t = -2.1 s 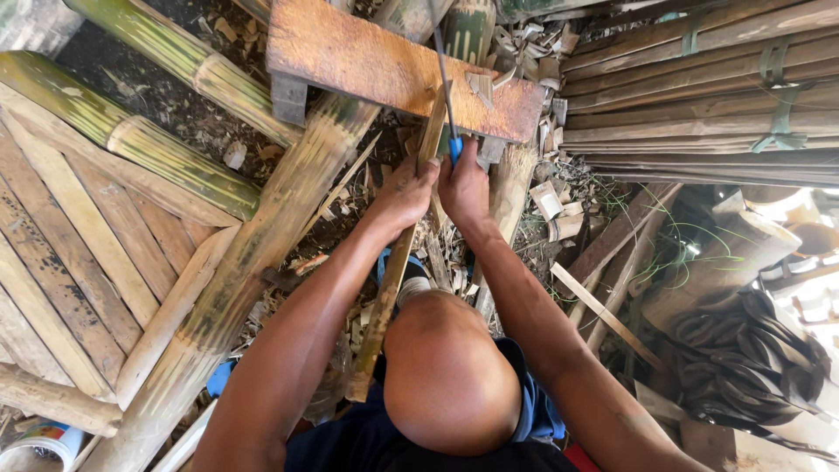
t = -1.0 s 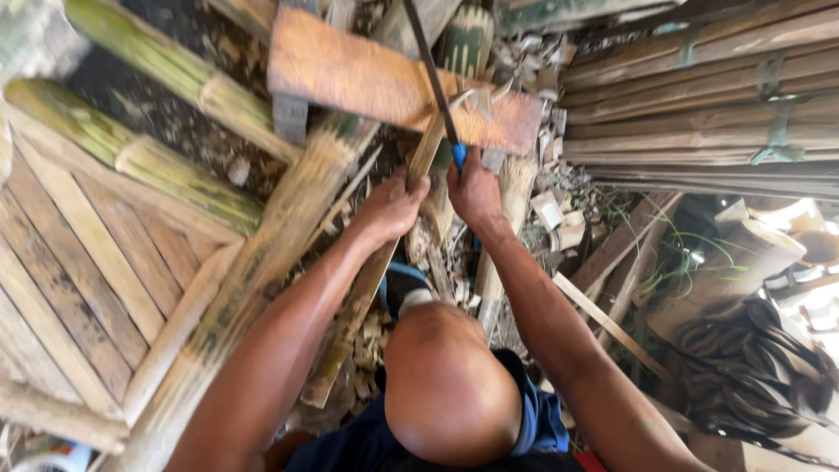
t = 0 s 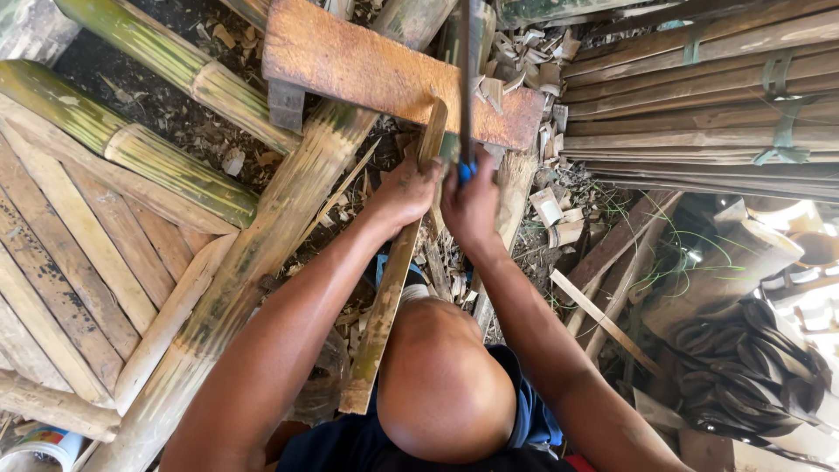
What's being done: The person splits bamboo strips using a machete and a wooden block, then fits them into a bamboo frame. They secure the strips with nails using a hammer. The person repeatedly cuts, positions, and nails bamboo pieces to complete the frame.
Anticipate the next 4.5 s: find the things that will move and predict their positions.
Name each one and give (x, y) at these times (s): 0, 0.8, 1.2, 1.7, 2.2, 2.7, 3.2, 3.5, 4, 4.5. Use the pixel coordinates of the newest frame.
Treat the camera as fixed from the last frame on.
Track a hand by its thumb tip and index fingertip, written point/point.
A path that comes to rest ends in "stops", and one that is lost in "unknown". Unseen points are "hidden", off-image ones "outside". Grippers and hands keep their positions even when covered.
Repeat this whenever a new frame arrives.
machete with blue handle: (468, 76) (484, 87) (498, 91) (457, 91) (442, 78) (442, 75) (451, 88) (452, 96) (442, 87) (81, 189)
tapered bamboo strip: (397, 256) (406, 270) (404, 269) (389, 264) (378, 257) (355, 213) (266, 186) (276, 167) (244, 224) outside
left hand: (433, 160)/(434, 181) (442, 171)/(442, 198) (444, 179)/(443, 202) (433, 184)/(420, 179) (426, 190)/(402, 173) (400, 198)/(381, 153) (372, 161)/(353, 135) (377, 156)/(363, 115) (280, 207)/(253, 156) outside
right hand: (453, 167)/(473, 148) (465, 171)/(482, 158) (469, 172)/(481, 161) (461, 165)/(474, 153) (453, 158)/(471, 150) (451, 162)/(465, 155) (464, 145)/(483, 128) (468, 156)/(484, 151) (457, 142)/(473, 133) (158, 218)/(177, 202)

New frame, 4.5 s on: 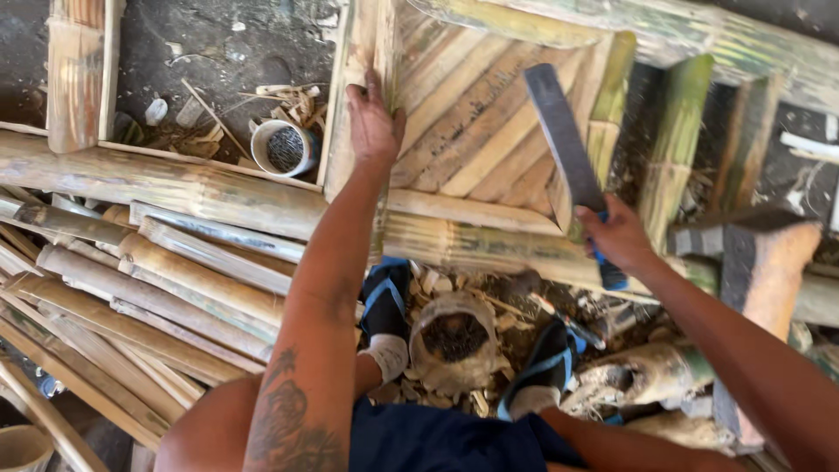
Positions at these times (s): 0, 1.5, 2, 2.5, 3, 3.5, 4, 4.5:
machete with blue handle: (570, 155) (437, 222) (500, 224) (808, 281) (838, 355) (818, 338) (825, 325) outside
tapered bamboo strip: (380, 138) (362, 147) (366, 147) (577, 205) (670, 344) (681, 347) (691, 353) (731, 355)
left hand: (400, 115)/(368, 73) (384, 131)/(369, 84) (375, 120)/(377, 88) (549, 221)/(586, 186) (669, 355)/(685, 329) (673, 357)/(687, 332) (675, 366)/(696, 335) (705, 367)/(716, 343)
right hand: (577, 210)/(586, 213) (477, 237)/(491, 227) (549, 249)/(564, 242) (750, 374)/(770, 378) (758, 395)/(775, 401) (750, 377)/(771, 382) (764, 373)/(775, 375) outside

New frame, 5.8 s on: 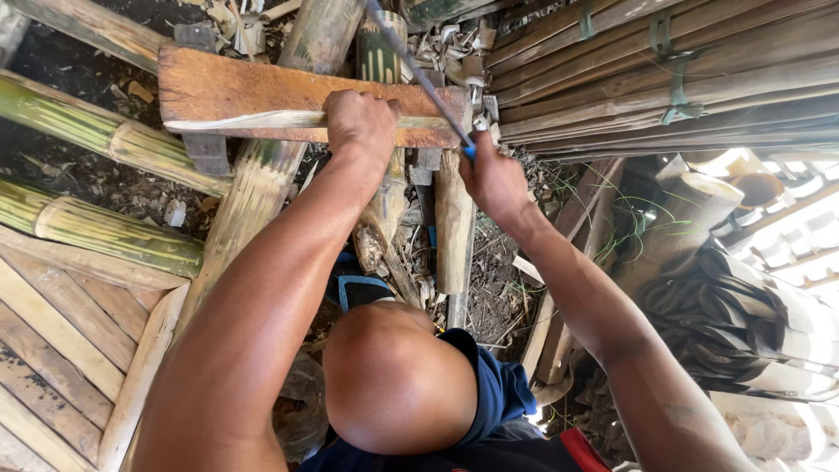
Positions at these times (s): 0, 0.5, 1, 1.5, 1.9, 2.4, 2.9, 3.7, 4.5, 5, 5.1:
machete with blue handle: (426, 85) (440, 79) (454, 65) (449, 72) (426, 86) (530, 69) (437, 85) (74, 291) (61, 301) stops
tapered bamboo strip: (312, 122) (305, 129) (314, 129) (308, 132) (307, 131) (308, 131) (309, 172) outside outside stops
left hand: (357, 137)/(372, 105) (358, 143)/(360, 116) (358, 147)/(358, 115) (359, 128)/(361, 117) (348, 138)/(352, 118) (349, 126)/(354, 116) (345, 172)/(323, 151) outside (11, 444)/outside (16, 444)/outside (21, 440)/outside
right hand: (471, 152)/(482, 145) (464, 152)/(480, 133) (475, 145)/(488, 134) (473, 142)/(482, 134) (465, 156)/(476, 152) (513, 144)/(528, 135) (454, 151)/(464, 147) (180, 297)/(180, 273) (151, 310)/(161, 293) stops

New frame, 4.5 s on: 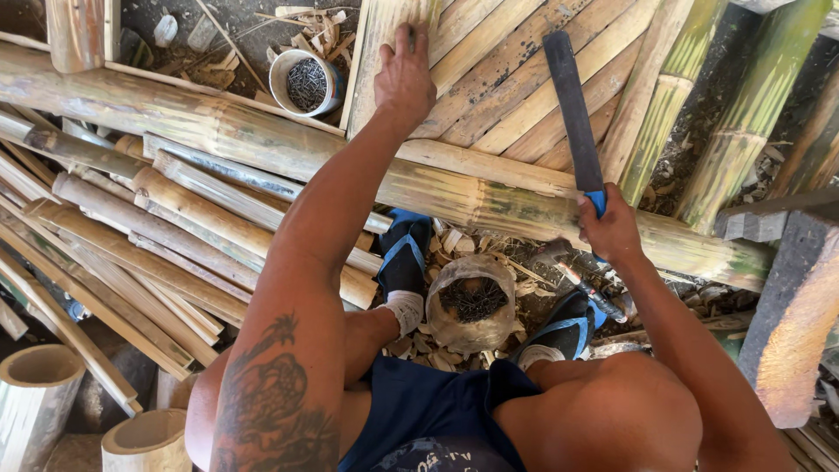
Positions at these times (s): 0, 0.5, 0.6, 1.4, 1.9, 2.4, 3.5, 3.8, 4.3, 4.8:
machete with blue handle: (577, 125) (582, 122) (582, 122) (582, 128) (583, 125) (580, 126) (578, 123) (587, 123) (698, 159) outside
tapered bamboo strip: (419, 39) (419, 38) (419, 36) (426, 45) (424, 39) (420, 34) (419, 21) (420, 32) (505, 60) (715, 255)
left hand: (413, 90)/(418, 27) (408, 91)/(424, 22) (409, 92)/(425, 22) (420, 71)/(438, 18) (417, 76)/(434, 12) (406, 68)/(431, 11) (405, 63)/(428, 3) (392, 47)/(438, 19) (529, 87)/(541, 77) (767, 295)/(778, 286)
right hand: (578, 199)/(590, 201) (580, 200)/(589, 201) (580, 201)/(589, 200) (580, 202)/(589, 203) (580, 203)/(589, 203) (579, 202)/(588, 203) (579, 201)/(586, 200) (583, 202)/(591, 201) (651, 249)/(665, 243) (773, 389)/(804, 395)

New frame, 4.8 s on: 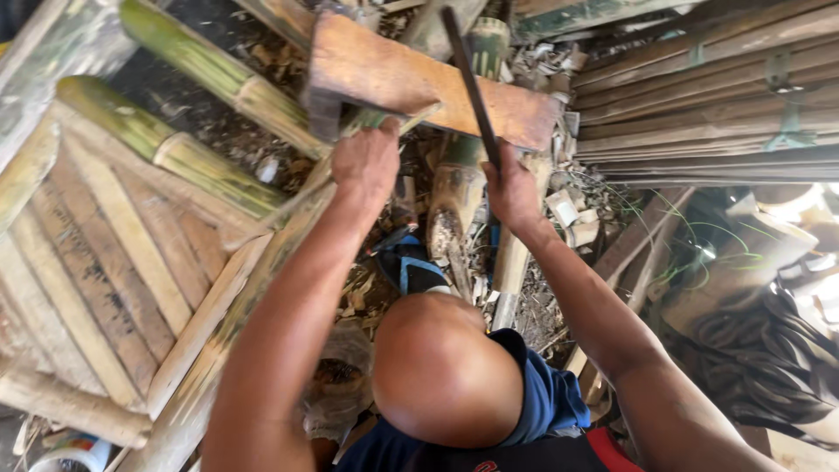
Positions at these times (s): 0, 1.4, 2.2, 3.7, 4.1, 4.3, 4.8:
machete with blue handle: (473, 94) (407, 74) (436, 63) (408, 100) (414, 100) (423, 110) (435, 129)
tapered bamboo strip: (330, 173) (288, 131) (295, 123) (373, 174) (362, 198) (335, 208) (138, 301)
left hand: (383, 142)/(383, 125) (374, 129)/(370, 116) (369, 122)/(369, 104) (377, 165)/(366, 136) (387, 175)/(368, 166) (353, 181)/(350, 172) (121, 312)/(96, 250)
right hand: (485, 161)/(498, 139) (452, 125)/(461, 123) (458, 113)/(467, 111) (424, 155)/(425, 153) (421, 159)/(425, 166) (425, 159)/(432, 168) (238, 204)/(209, 171)

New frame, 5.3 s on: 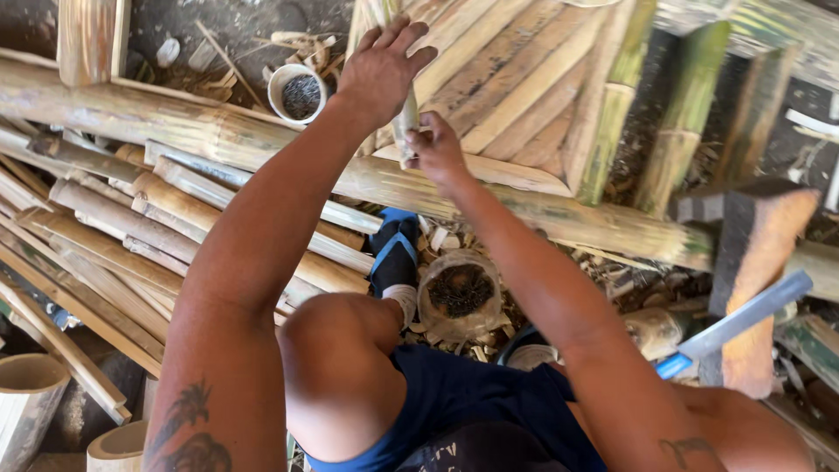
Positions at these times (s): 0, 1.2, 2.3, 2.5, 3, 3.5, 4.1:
tapered bamboo strip: (397, 72) (410, 71) (415, 33) (427, 34) (418, 45) (417, 47) (408, 59)
claw hammer: hidden (552, 262) (521, 102) (512, 114) (524, 124) (487, 41) (456, 40)
left hand: (400, 83)/(434, 47) (468, 289)/(468, 284) (446, 31)/(450, 24) (442, 2)/outside (436, 9)/(438, 13) (431, 14)/(426, 11) (426, 4)/(422, 3)
right hand: (408, 133)/(412, 128) (516, 196)/(526, 201) (503, 94)/(502, 95) (490, 91)/(490, 93) (498, 80)/(499, 80) outside (457, 18)/outside

